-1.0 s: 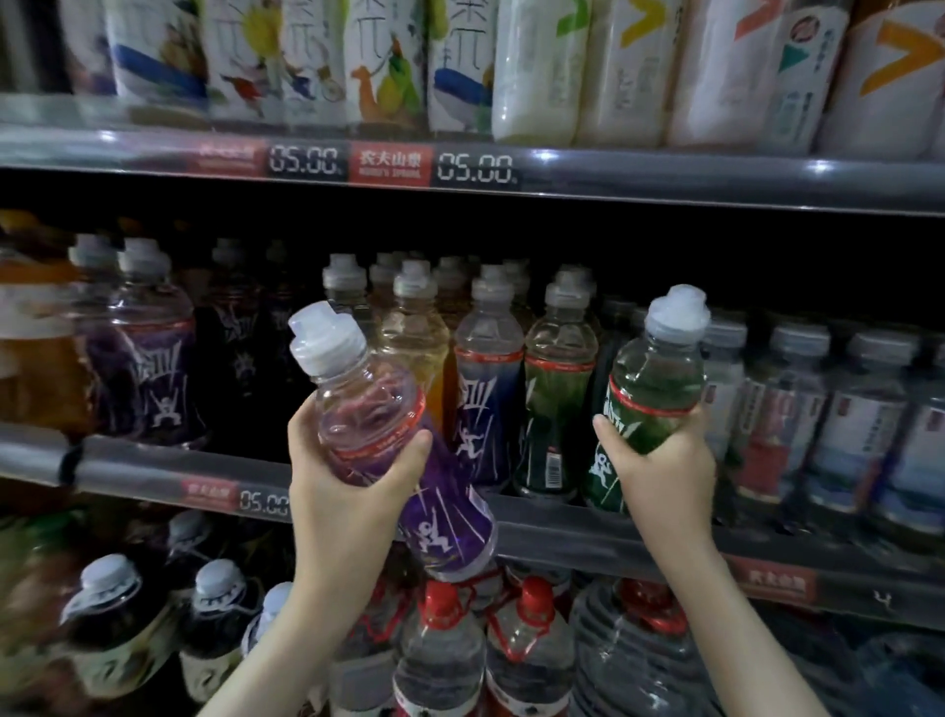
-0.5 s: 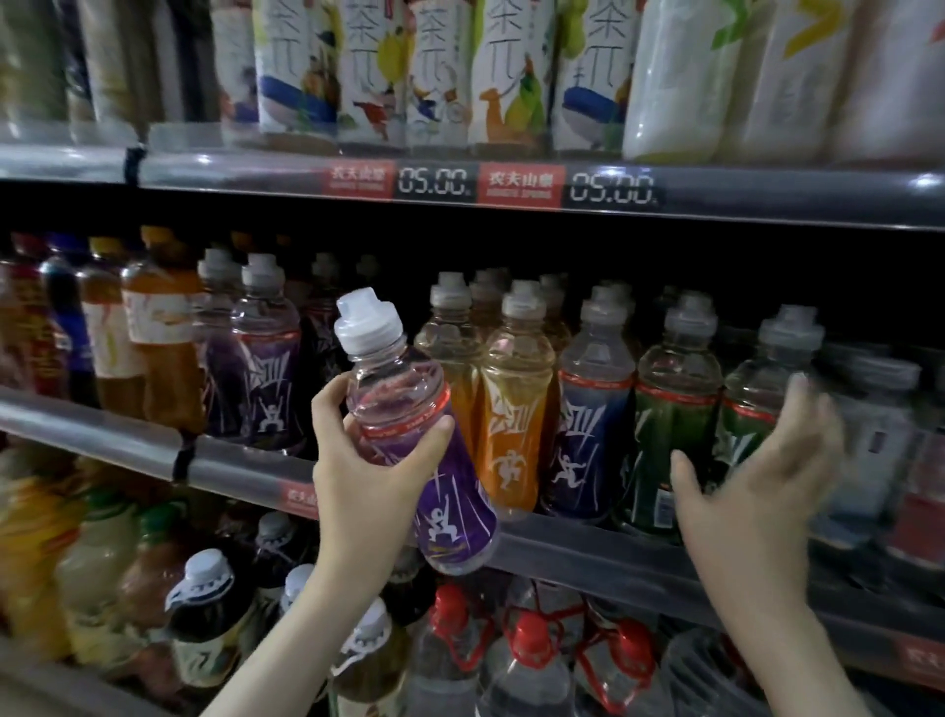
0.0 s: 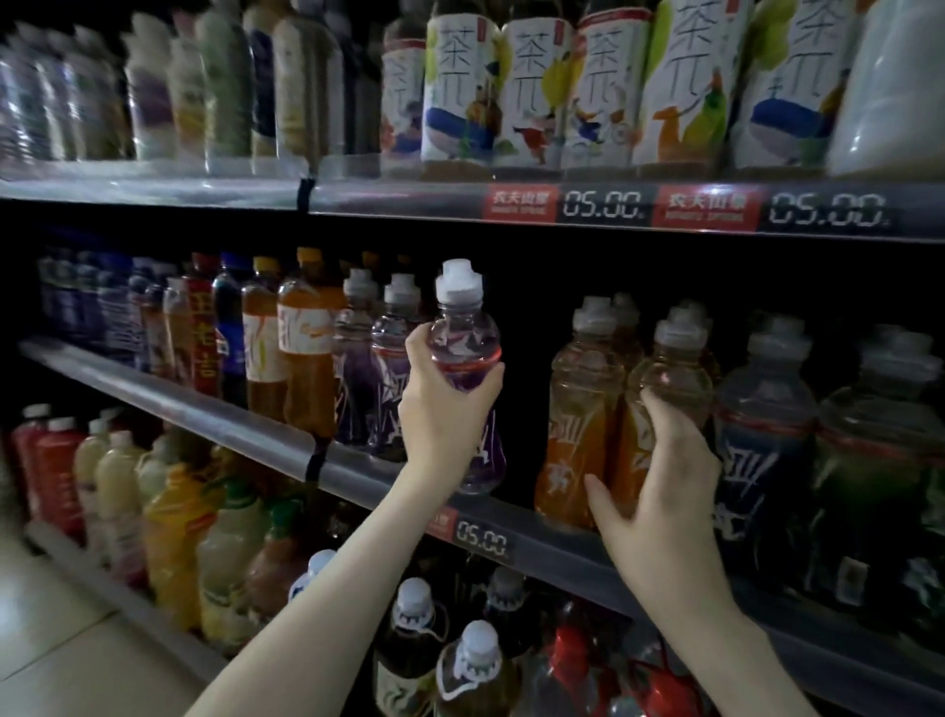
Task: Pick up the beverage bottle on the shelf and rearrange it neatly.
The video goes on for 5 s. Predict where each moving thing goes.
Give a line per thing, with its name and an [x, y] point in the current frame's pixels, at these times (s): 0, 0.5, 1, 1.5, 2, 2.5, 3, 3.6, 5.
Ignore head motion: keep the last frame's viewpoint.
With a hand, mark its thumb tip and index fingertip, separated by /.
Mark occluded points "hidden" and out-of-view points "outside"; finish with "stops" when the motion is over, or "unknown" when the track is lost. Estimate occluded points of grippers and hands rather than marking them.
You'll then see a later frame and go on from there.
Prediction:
blue sports drink bottle: [760, 458] [760, 458] [760, 458] [760, 458] [768, 442] outside outside outside outside
left hand: [502, 362]/[437, 321] [489, 374]/[421, 327] [609, 451]/[544, 369] [622, 452]/[549, 381] [717, 506]/[685, 403] [829, 588]/[809, 491] [707, 498]/[666, 424] [858, 527]/[835, 444] outside/[878, 435]
right hand: [585, 482]/[642, 393] [611, 494]/[673, 399] [618, 485]/[700, 400] [702, 460]/[759, 388] [721, 469]/[740, 391] [871, 592]/[879, 536] outside outside outside

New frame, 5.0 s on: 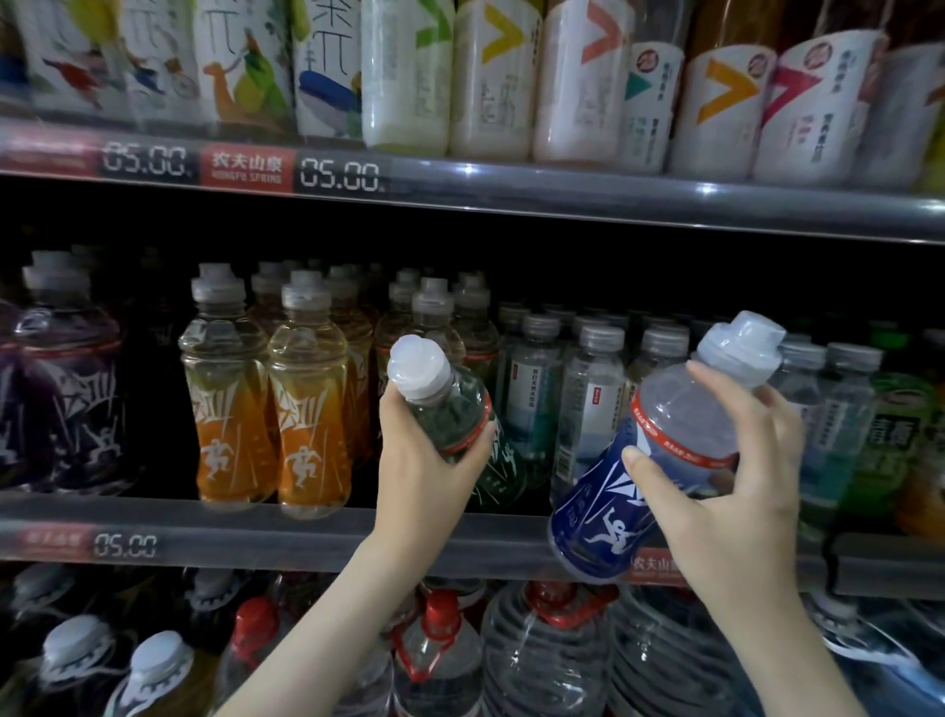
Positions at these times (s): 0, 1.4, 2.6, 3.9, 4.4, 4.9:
green sports drink bottle: [461, 426] [449, 393] [350, 392] [475, 398] [455, 395] [449, 393]
blue sports drink bottle: [664, 451] [533, 411] [239, 391] [120, 382] stops
orange sports drink bottle: [227, 393] [227, 393] [227, 393] [208, 387] [219, 383] [220, 380]
orange sports drink bottle: [310, 399] [310, 399] [310, 399] [310, 399] [299, 386] [295, 382]
left hand: [495, 425]/[423, 364] [469, 398]/[419, 337] [266, 459]/[228, 402] [228, 406]/[150, 360] [363, 434]/[256, 369] [339, 423]/[234, 370]
right hand: [627, 455]/[685, 374] [505, 408]/[519, 337] [192, 442]/[192, 317] [438, 433]/[500, 401] [433, 431]/[475, 389] [391, 449]/[463, 361]

